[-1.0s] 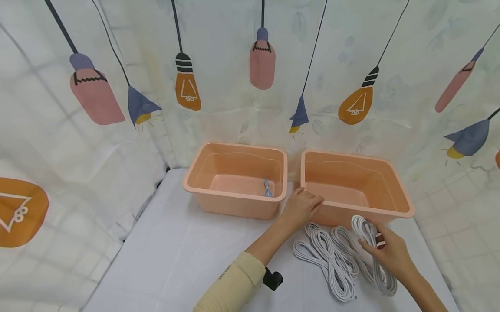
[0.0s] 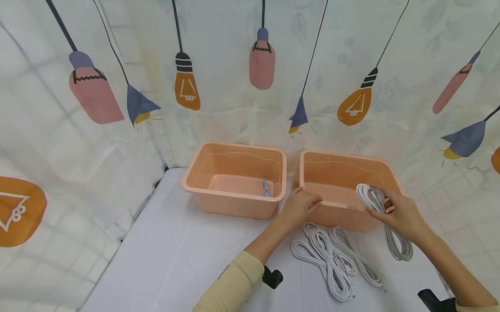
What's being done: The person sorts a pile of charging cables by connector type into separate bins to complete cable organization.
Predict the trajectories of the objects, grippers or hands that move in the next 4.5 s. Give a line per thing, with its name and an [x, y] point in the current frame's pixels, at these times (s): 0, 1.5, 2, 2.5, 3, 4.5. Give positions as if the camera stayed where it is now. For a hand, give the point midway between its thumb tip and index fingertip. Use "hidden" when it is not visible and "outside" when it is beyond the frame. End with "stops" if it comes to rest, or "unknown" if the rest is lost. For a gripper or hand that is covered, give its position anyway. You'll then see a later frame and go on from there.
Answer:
coiled white charging cable: [386, 220] [380, 178] [378, 171] [338, 196] stops
right hand: [366, 202] [358, 162] [357, 157] [358, 157] [363, 165] [364, 205]

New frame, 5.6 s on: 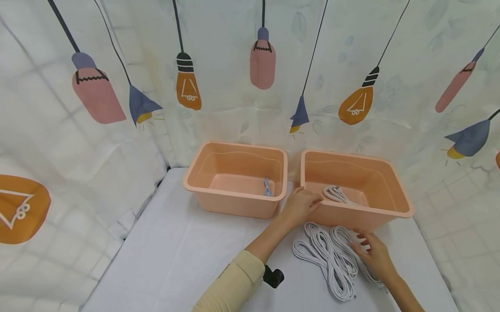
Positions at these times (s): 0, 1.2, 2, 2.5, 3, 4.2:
coiled white charging cable: [356, 256] [358, 253] [363, 252] [368, 250] [371, 247] [380, 230]
right hand: [347, 240] [345, 249] [349, 249] [354, 248] [357, 244] [366, 224]

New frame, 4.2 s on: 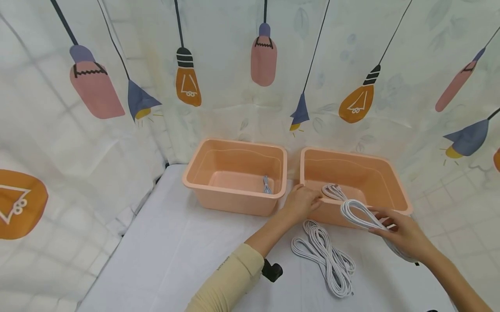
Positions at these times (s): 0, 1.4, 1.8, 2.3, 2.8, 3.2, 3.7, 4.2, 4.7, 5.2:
coiled white charging cable: [379, 228] [379, 188] [380, 181] [383, 174] [343, 192] stops
right hand: [365, 223] [367, 183] [367, 176] [370, 167] [371, 166] [374, 173] [375, 190] [358, 212] [336, 229] [322, 241]

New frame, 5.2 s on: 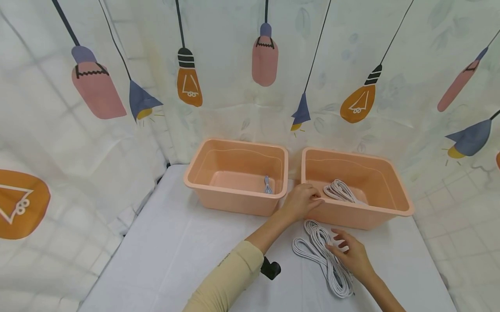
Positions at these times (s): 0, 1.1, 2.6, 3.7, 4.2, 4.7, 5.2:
coiled white charging cable: [330, 258] [331, 254] [353, 251] [374, 230] [380, 210] [377, 190] [371, 176]
right hand: [324, 242] [319, 247] [337, 244] [359, 221] [365, 201] [359, 182] [354, 169]

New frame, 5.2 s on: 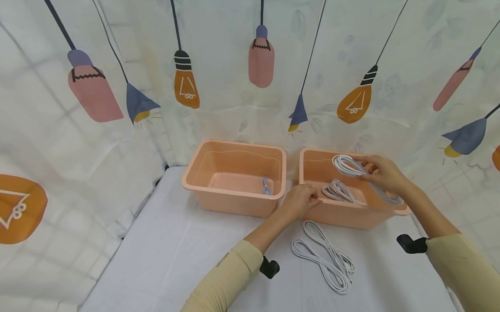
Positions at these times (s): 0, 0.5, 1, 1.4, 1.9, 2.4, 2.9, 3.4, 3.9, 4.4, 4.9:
coiled white charging cable: [368, 176] [362, 166] [324, 190] stops
right hand: [351, 169] [345, 161] [343, 157] [346, 162] [349, 173] [349, 192] [341, 212] [325, 232] [312, 249] [309, 259] [308, 261]

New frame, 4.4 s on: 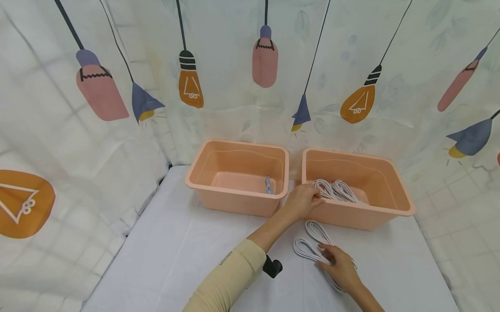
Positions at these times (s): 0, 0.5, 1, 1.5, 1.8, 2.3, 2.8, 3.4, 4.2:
coiled white charging cable: [324, 261] [324, 261] [328, 261] [340, 259] [348, 258] [358, 251] [367, 242] [377, 221] [379, 190]
right hand: [311, 259] [311, 261] [314, 262] [328, 261] [335, 258] [345, 251] [355, 241] [366, 220] [366, 188]

